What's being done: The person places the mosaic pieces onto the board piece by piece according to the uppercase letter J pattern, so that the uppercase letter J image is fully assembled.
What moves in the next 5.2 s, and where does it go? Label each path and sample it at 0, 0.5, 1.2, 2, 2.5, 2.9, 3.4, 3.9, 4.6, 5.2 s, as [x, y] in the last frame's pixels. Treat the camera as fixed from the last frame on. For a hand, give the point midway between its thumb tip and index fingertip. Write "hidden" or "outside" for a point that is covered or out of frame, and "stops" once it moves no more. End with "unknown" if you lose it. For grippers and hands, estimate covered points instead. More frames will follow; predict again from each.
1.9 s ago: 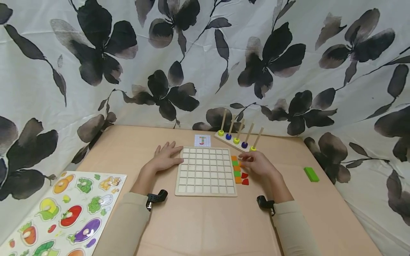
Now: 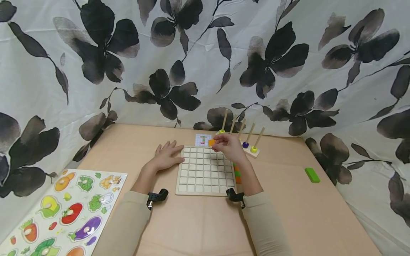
orange square mosaic tile: [211, 143] [203, 143] [202, 152] stops
right hand: [212, 143] [204, 144] [202, 153] [200, 155] [200, 155] [201, 151] [212, 145] [224, 145] [233, 154] [237, 161]

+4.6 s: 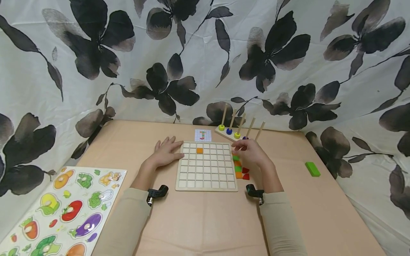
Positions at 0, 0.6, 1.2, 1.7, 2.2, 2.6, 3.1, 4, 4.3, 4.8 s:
green square mosaic tile: [236, 158] [236, 158] [235, 158] [235, 158] [235, 157] [234, 151] [228, 145] [215, 141] [211, 142] [208, 147]
right hand: [232, 150] [236, 157] [236, 157] [235, 157] [235, 157] [234, 152] [229, 145] [215, 141] [211, 142] [208, 147]

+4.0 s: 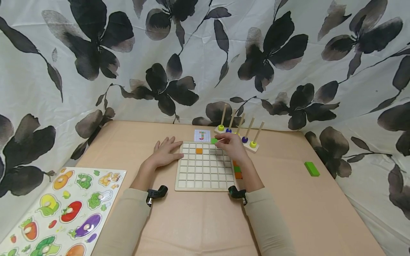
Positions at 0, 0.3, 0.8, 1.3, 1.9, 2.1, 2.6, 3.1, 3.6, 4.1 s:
green square mosaic tile: [214, 141] [210, 142] [208, 147] [207, 150] stops
right hand: [214, 141] [210, 142] [207, 147] [206, 149] [206, 150] [205, 151] [206, 150] [208, 145] [215, 142] [223, 141]

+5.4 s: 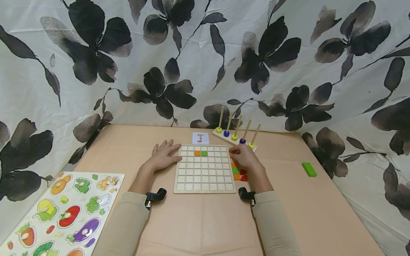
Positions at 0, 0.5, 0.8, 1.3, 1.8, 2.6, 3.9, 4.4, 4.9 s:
orange square mosaic tile: [232, 155] [232, 155] [233, 154] [231, 150] [227, 149] [219, 148] [211, 153] stops
right hand: [229, 154] [229, 154] [231, 153] [230, 149] [226, 147] [218, 148] [211, 153] stops

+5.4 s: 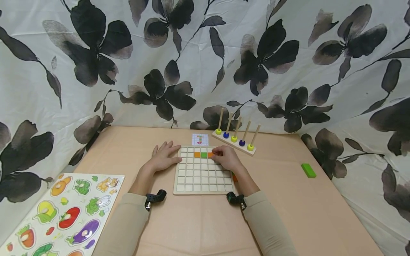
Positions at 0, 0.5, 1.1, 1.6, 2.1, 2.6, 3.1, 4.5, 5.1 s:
right hand: [210, 154] [211, 150] [217, 146] [222, 148] [227, 151] [231, 157] [233, 164] stops

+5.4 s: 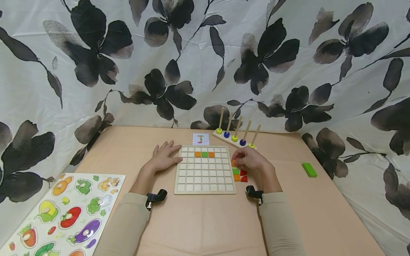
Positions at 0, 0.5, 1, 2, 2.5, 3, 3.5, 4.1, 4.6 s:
orange square mosaic tile: [234, 163] [233, 156] [228, 154] [212, 154] [204, 154] [201, 157] [204, 159] stops
right hand: [232, 162] [232, 153] [227, 154] [212, 155] [203, 155] [200, 158] [202, 160] stops

